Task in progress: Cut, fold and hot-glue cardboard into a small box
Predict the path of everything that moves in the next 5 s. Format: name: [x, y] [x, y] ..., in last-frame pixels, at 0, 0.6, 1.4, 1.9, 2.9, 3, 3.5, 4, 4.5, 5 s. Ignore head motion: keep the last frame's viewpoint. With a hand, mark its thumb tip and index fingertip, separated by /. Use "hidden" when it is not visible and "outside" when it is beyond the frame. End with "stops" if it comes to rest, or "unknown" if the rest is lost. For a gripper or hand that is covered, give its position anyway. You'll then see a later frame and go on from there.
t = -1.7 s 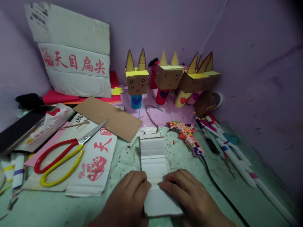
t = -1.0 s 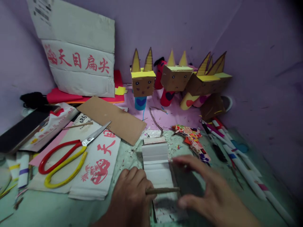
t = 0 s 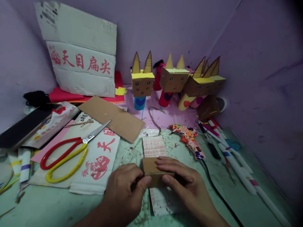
white and brown creased cardboard strip: [154, 172] [155, 172] [103, 129] [103, 140] stops
cardboard strip with red print: [155, 150] [155, 150] [155, 150] [156, 173] stops
left hand: [145, 175]/[141, 189] [145, 173]/[140, 190] [93, 143]/[92, 137] [141, 201]/[153, 199] [149, 183]/[144, 192] [150, 179]/[142, 193] [143, 168]/[142, 164] [146, 173]/[152, 171] [146, 173]/[149, 168] [147, 174]/[149, 170]
right hand: [163, 175]/[156, 168] [165, 168]/[157, 166] outside/[165, 185] [175, 204]/[159, 197] [168, 178]/[158, 171] [168, 175]/[160, 171] [166, 171]/[162, 172] [164, 173]/[164, 172] [171, 178]/[169, 164] [168, 177]/[166, 168]

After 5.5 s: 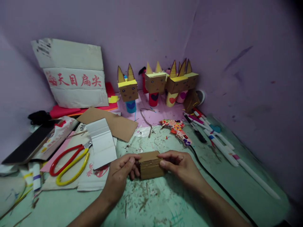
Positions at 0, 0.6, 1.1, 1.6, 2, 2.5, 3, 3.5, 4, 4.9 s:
cardboard strip with red print: [151, 165] [158, 159] [158, 160] [154, 165] [152, 172] [139, 176] [140, 182] [140, 177] [138, 180] [150, 152]
left hand: [137, 157]/[141, 159] [132, 155]/[136, 155] [133, 157]/[136, 155] [136, 163]/[136, 149] [140, 169]/[140, 153] [134, 157]/[134, 157] [130, 155]/[131, 155] [126, 153]/[128, 153] [129, 151]/[130, 151] [142, 175]/[142, 149]
right hand: [158, 165]/[158, 158] [169, 155]/[166, 150] [168, 156]/[165, 151] [166, 160]/[165, 155] [163, 166]/[162, 159] [165, 201]/[163, 192] [150, 224]/[153, 210] [150, 202]/[151, 150] [145, 209]/[141, 146] [150, 155]/[151, 135]

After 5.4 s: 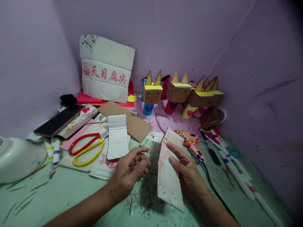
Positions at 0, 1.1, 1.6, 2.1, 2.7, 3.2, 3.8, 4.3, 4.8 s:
cardboard strip with red print: [169, 169] [165, 164] [204, 163] [186, 144] [188, 146] [176, 160] [187, 156] [172, 155] [186, 152]
scissors with red and yellow handles: [98, 139] [97, 141] [99, 139] [101, 136] [118, 147] [128, 159] [145, 179] [143, 172] [144, 171]
left hand: [147, 162]/[150, 152] [88, 151]/[97, 140] unknown
right hand: [169, 157]/[166, 145] [165, 158]/[165, 146] [187, 155]/[185, 156] [181, 160]/[180, 150] [184, 160]/[175, 149] [176, 160]/[178, 149] [174, 161]/[179, 158] [191, 178]/[173, 142] [195, 164]/[190, 144]

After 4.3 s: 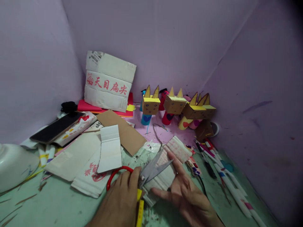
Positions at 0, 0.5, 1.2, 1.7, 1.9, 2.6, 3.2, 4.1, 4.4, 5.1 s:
cardboard strip with red print: [168, 167] [181, 164] [185, 167] [185, 168] [189, 169] [181, 164] [182, 170] [186, 171] [185, 173] [184, 174]
scissors with red and yellow handles: [139, 184] [140, 183] [141, 183] [141, 185] [143, 183] [143, 180] [143, 181] [147, 181] [146, 182] [148, 183]
left hand: [131, 189]/[138, 170] [130, 192]/[139, 167] [124, 190]/[142, 167] [121, 191]/[140, 169] [127, 192]/[142, 165] [123, 189]/[143, 164] [123, 197]/[143, 167] [128, 190]/[145, 166] [126, 191]/[145, 168] [134, 189]/[148, 169]
right hand: [185, 191]/[169, 154] [190, 177]/[185, 156] [182, 179]/[181, 170] [182, 180]/[181, 170] [178, 183]/[176, 176] [181, 175]/[182, 170] [184, 165]/[175, 158] [186, 169]/[174, 158] [185, 170]/[173, 159] [183, 171]/[167, 166]

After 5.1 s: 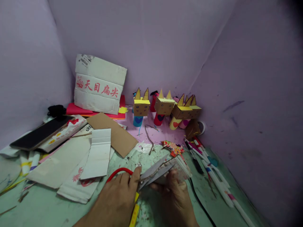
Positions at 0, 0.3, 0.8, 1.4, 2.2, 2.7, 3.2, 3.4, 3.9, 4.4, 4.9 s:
cardboard strip with red print: [171, 171] [169, 172] [165, 174] [168, 171] [169, 172] [168, 173] [148, 180] [146, 185] [146, 188] [149, 189] [145, 185]
scissors with red and yellow handles: [139, 183] [139, 184] [138, 182] [140, 180] [145, 179] [146, 178] [125, 160] [98, 141] [71, 145] [76, 142] [75, 142]
left hand: [124, 191]/[139, 169] [122, 196]/[139, 173] [121, 194]/[137, 173] [124, 191]/[139, 168] [131, 187]/[145, 168] [129, 187]/[144, 172] [120, 164]/[125, 163] [95, 144]/[95, 145] [78, 146]/[74, 144] [74, 142]/[75, 141] [99, 143]/[92, 134]

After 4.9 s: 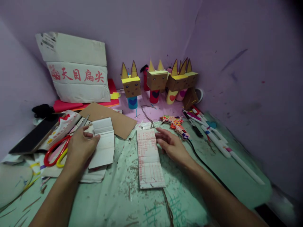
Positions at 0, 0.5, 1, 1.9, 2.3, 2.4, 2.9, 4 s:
white and brown creased cardboard strip: [104, 143] [104, 143] [104, 143] [117, 145] [155, 153] [156, 149] [151, 149] [150, 150]
left hand: [97, 133]/[88, 126] [106, 135]/[107, 134] [102, 135]/[103, 131] [116, 140]/[117, 132] [151, 163]/[160, 150] [147, 161]/[151, 142] [141, 154]/[143, 138] [138, 160]/[146, 147]
right hand: [157, 141]/[154, 129] [162, 194]/[161, 173] outside/[143, 219] [166, 190]/[165, 152] [156, 173]/[153, 136] [158, 165]/[154, 133] [150, 170]/[153, 137] [161, 203]/[153, 151]

